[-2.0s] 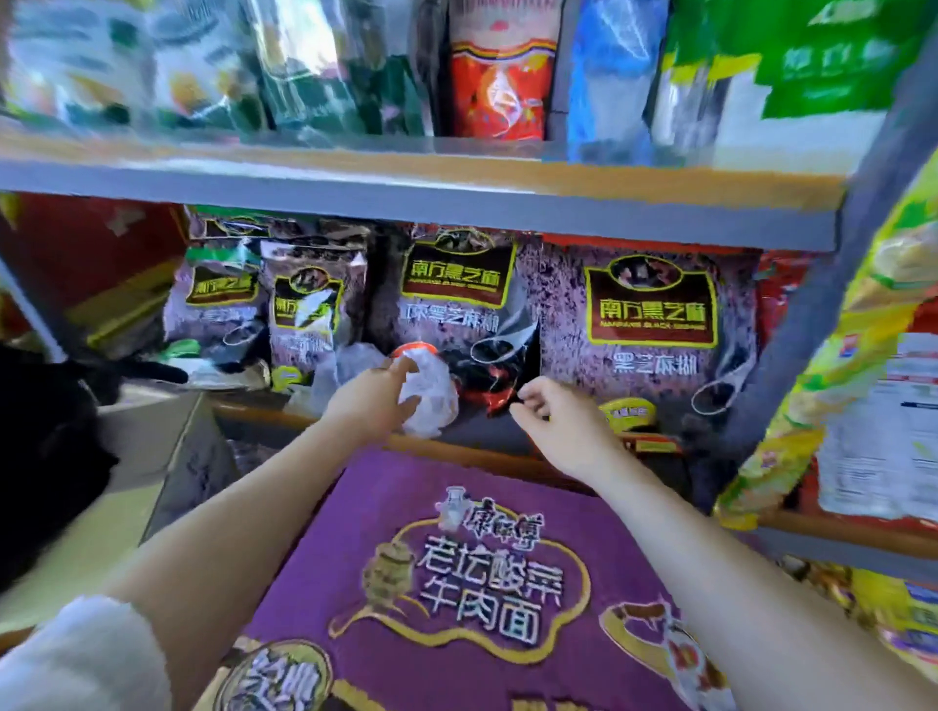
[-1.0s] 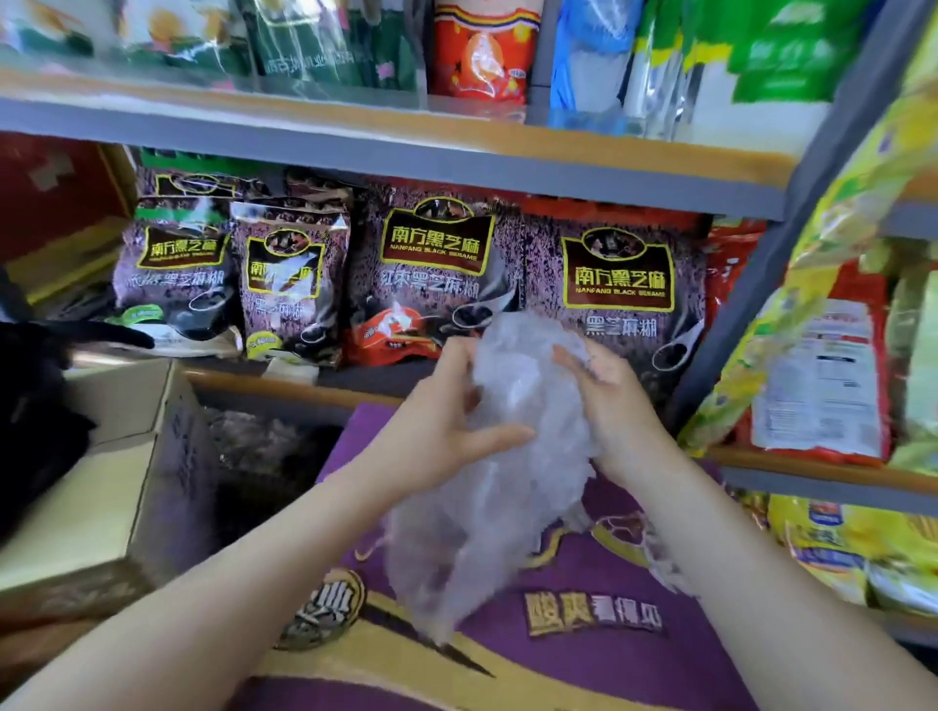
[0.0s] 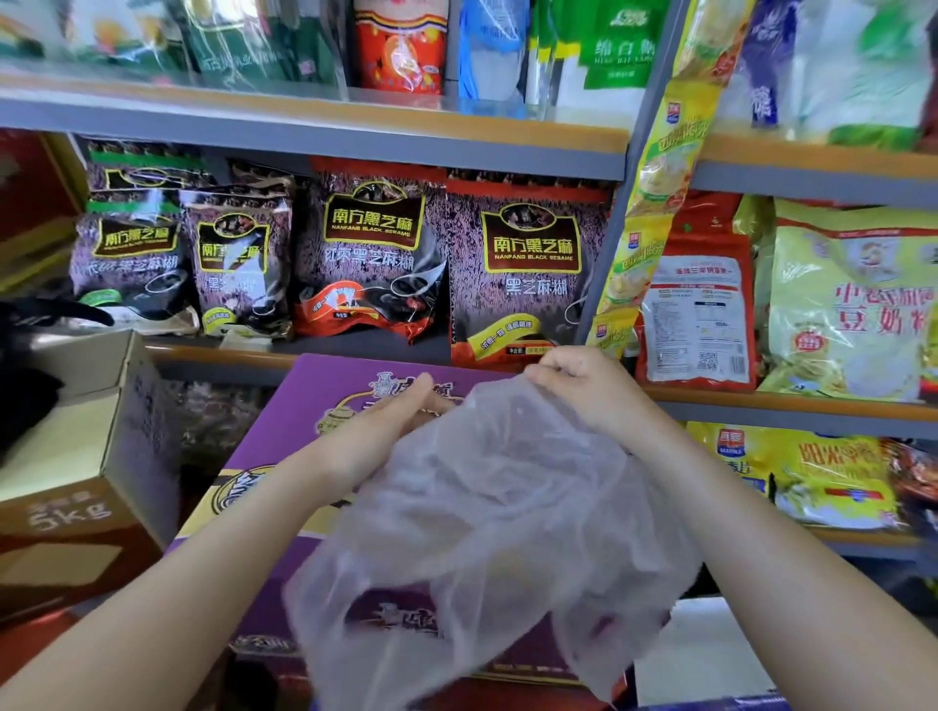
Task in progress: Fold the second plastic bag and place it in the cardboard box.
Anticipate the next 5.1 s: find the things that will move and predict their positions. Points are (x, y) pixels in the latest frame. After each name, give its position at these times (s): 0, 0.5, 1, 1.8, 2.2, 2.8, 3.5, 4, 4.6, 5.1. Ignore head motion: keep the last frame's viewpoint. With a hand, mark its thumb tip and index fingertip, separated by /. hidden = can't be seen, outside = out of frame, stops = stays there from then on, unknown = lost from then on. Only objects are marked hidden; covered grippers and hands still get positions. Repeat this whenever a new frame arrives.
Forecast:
translucent white plastic bag: (491, 528) (510, 492) (549, 495) (473, 530) (459, 531) (440, 516) (401, 510) (430, 503) (383, 499) (392, 505)
left hand: (454, 361)/(483, 405) (438, 365)/(429, 400) (499, 462)/(467, 402) (499, 373)/(468, 356) (407, 384)/(425, 396) (440, 373)/(428, 353) (377, 382)/(370, 369) (390, 385)/(370, 377) (400, 385)/(387, 371) (383, 399)/(391, 381)
right hand: (524, 363)/(545, 392) (527, 346)/(518, 321) (533, 302)/(561, 336) (457, 322)/(478, 358) (503, 453)/(520, 448) (457, 383)/(473, 391) (460, 412)/(472, 418) (500, 361)/(484, 368) (487, 361)/(471, 413) (464, 347)/(454, 337)

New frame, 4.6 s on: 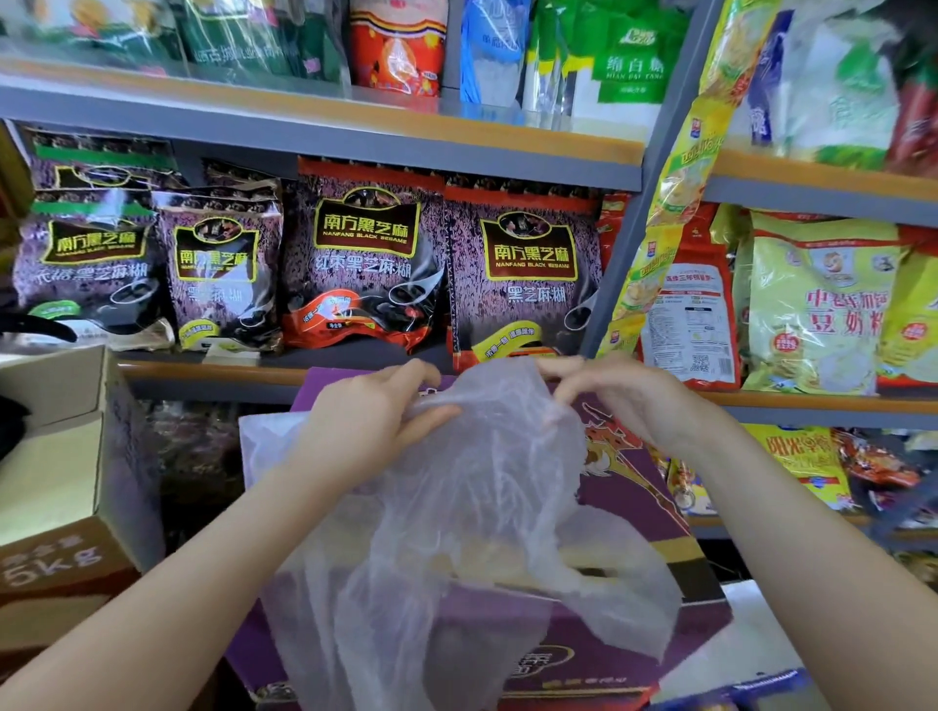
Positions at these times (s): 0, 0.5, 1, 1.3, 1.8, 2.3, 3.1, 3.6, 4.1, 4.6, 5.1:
translucent white plastic bag: (447, 520) (457, 526) (457, 524) (451, 534) (444, 515) (433, 535) (449, 539) (485, 558) (457, 555) (476, 448) (487, 398)
left hand: (463, 398)/(434, 384) (452, 414)/(443, 394) (423, 408)/(400, 406) (498, 389)/(480, 390) (374, 361)/(360, 364) (446, 419)/(445, 413) (412, 398)/(397, 407) (458, 392)/(416, 411) (407, 392)/(376, 397) (384, 325)/(377, 323) (371, 363)/(349, 364)
right hand: (542, 370)/(537, 425) (512, 356)/(504, 347) (537, 365)/(539, 353) (501, 375)/(489, 353) (554, 417)/(563, 429) (536, 424)/(550, 397) (623, 388)/(641, 417) (488, 416)/(506, 426) (484, 413)/(513, 424) (524, 335)/(506, 324) (459, 540)/(451, 488)

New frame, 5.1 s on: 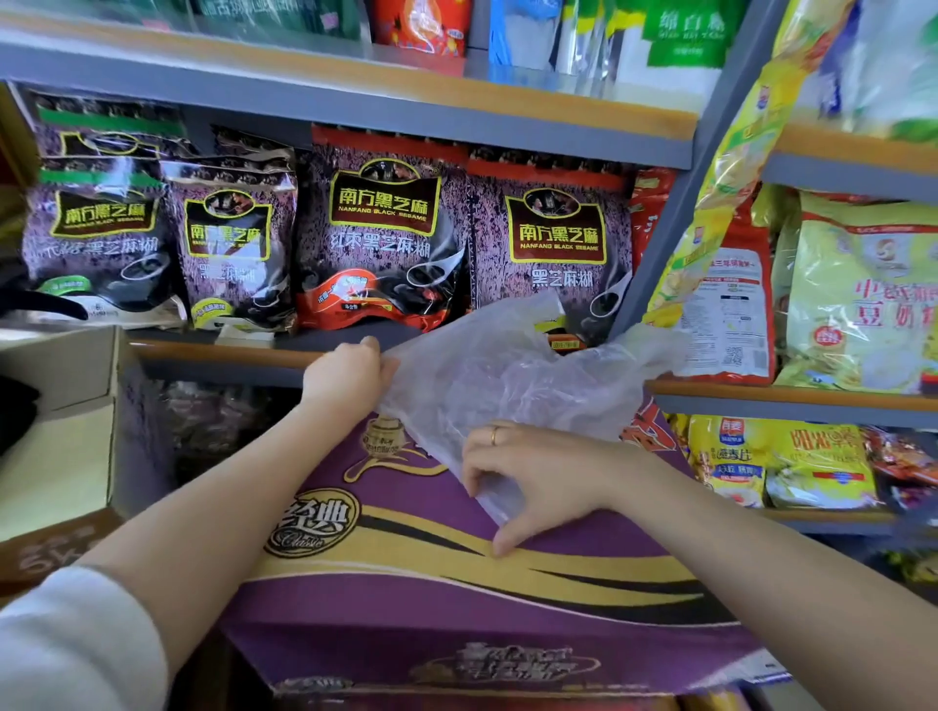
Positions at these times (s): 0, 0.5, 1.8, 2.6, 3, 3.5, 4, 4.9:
translucent white plastic bag: (513, 393) (517, 436) (504, 440) (525, 448) (502, 431) (486, 443) (473, 445) (493, 446)
left hand: (390, 351)/(366, 351) (396, 352)/(371, 342) (509, 478)/(517, 467) (460, 511)/(479, 451) (341, 518)/(371, 493) (387, 509)/(381, 503) (421, 501)/(412, 430) (544, 546)/(500, 482)
right hand: (484, 546)/(475, 489) (418, 528)/(425, 539) (615, 479)/(605, 440) (680, 492)/(667, 436) (649, 479)/(627, 459) (561, 501)/(541, 484) (416, 515)/(424, 444) (573, 543)/(558, 517)

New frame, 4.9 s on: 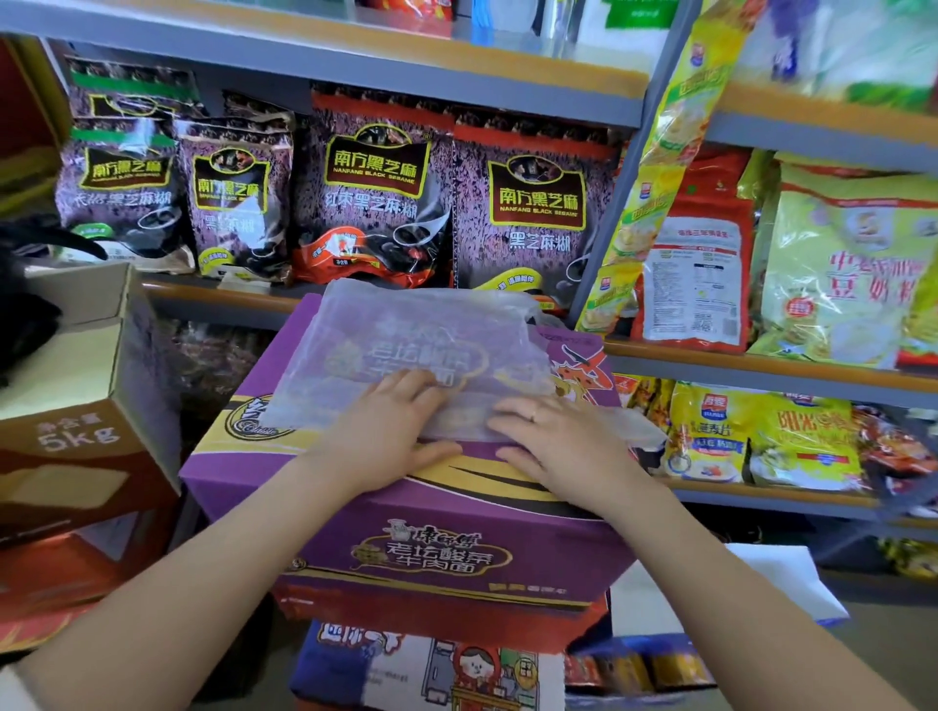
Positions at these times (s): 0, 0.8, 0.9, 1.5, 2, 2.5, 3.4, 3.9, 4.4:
translucent white plastic bag: (432, 367) (409, 437) (416, 442) (444, 457) (420, 456) (423, 468) (409, 472) (427, 476) (413, 463)
left hand: (463, 446)/(443, 403) (363, 479)/(351, 467) (385, 392)/(368, 413) (484, 343)/(476, 348) (422, 322)/(401, 335) (420, 336)/(391, 347) (409, 361)/(396, 328) (428, 380)/(406, 328) (381, 348)/(367, 321)
right hand: (494, 451)/(489, 434) (437, 374)/(434, 371) (474, 339)/(478, 314) (550, 359)/(560, 368) (572, 333)/(570, 352) (479, 346)/(493, 360) (428, 376)/(427, 334) (550, 371)/(574, 344) (467, 370)/(488, 357)

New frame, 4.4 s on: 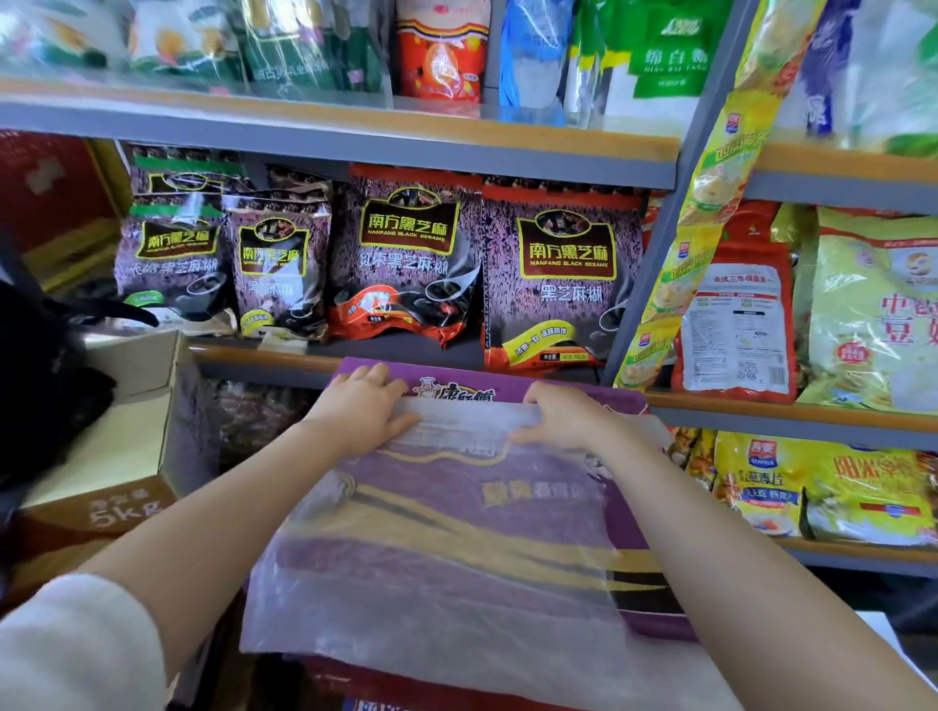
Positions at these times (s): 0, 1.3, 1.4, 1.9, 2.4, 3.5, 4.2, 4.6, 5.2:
translucent white plastic bag: (454, 535) (488, 463) (488, 469) (428, 557) (449, 512) (506, 505) (541, 501) (529, 504) (513, 508)
left hand: (419, 413)/(404, 384) (408, 614)/(429, 531) (407, 596)/(422, 540) (332, 548)/(353, 535) (321, 516)/(317, 490) (436, 511)/(418, 440) (439, 550)/(422, 424) (445, 559)/(426, 426) (473, 472)/(455, 420)
right hand: (507, 435)/(528, 419) (470, 489)/(471, 493) (475, 507)/(469, 501) (477, 532)/(519, 550) (423, 458)/(433, 463) (469, 435)/(481, 436) (438, 478)/(450, 424) (562, 478)/(582, 431) (513, 472)/(531, 441)

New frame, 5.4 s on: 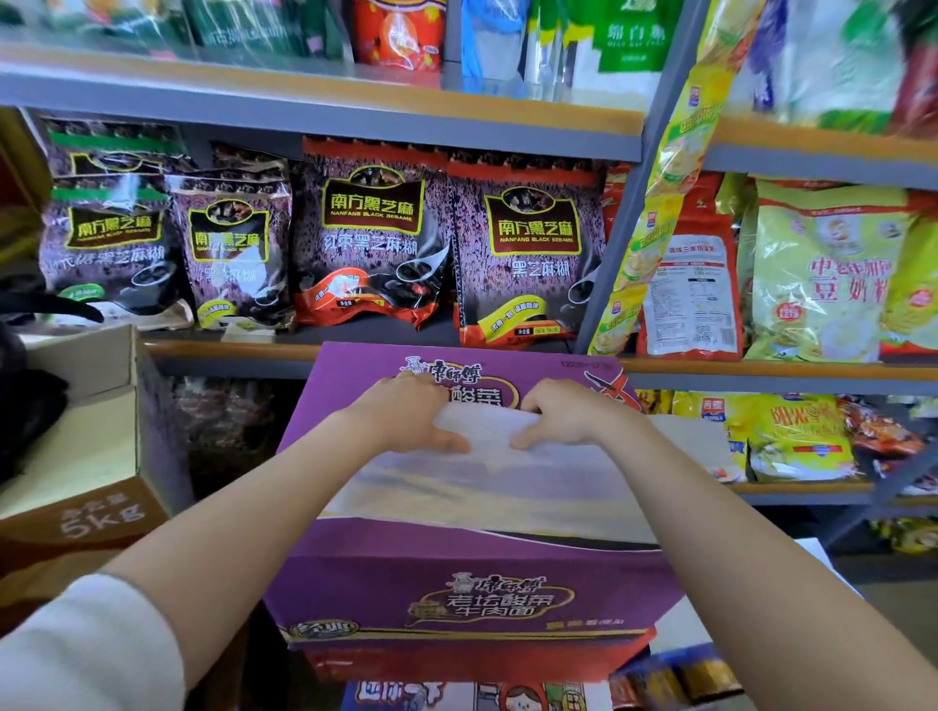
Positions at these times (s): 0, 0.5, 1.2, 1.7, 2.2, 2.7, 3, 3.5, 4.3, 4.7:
translucent white plastic bag: (513, 472) (433, 451) (428, 445) (438, 452) (448, 457) (495, 481) (526, 484) (478, 431) (483, 448) (479, 450)
left hand: (467, 443)/(435, 412) (457, 450)/(438, 394) (488, 504)/(440, 398) (487, 512)/(438, 399) (540, 571)/(511, 510) (530, 553)/(508, 547) (481, 485)/(495, 497) (448, 456)/(430, 490) (469, 384)/(460, 359) (505, 414)/(500, 379)
right hand: (509, 443)/(540, 436) (458, 414)/(467, 407) (425, 425)/(437, 375) (586, 423)/(592, 388) (542, 440)/(567, 431) (579, 468)/(557, 474) (616, 496)/(591, 486) (491, 384)/(517, 405) (497, 394)/(491, 408) (520, 418)/(521, 439)

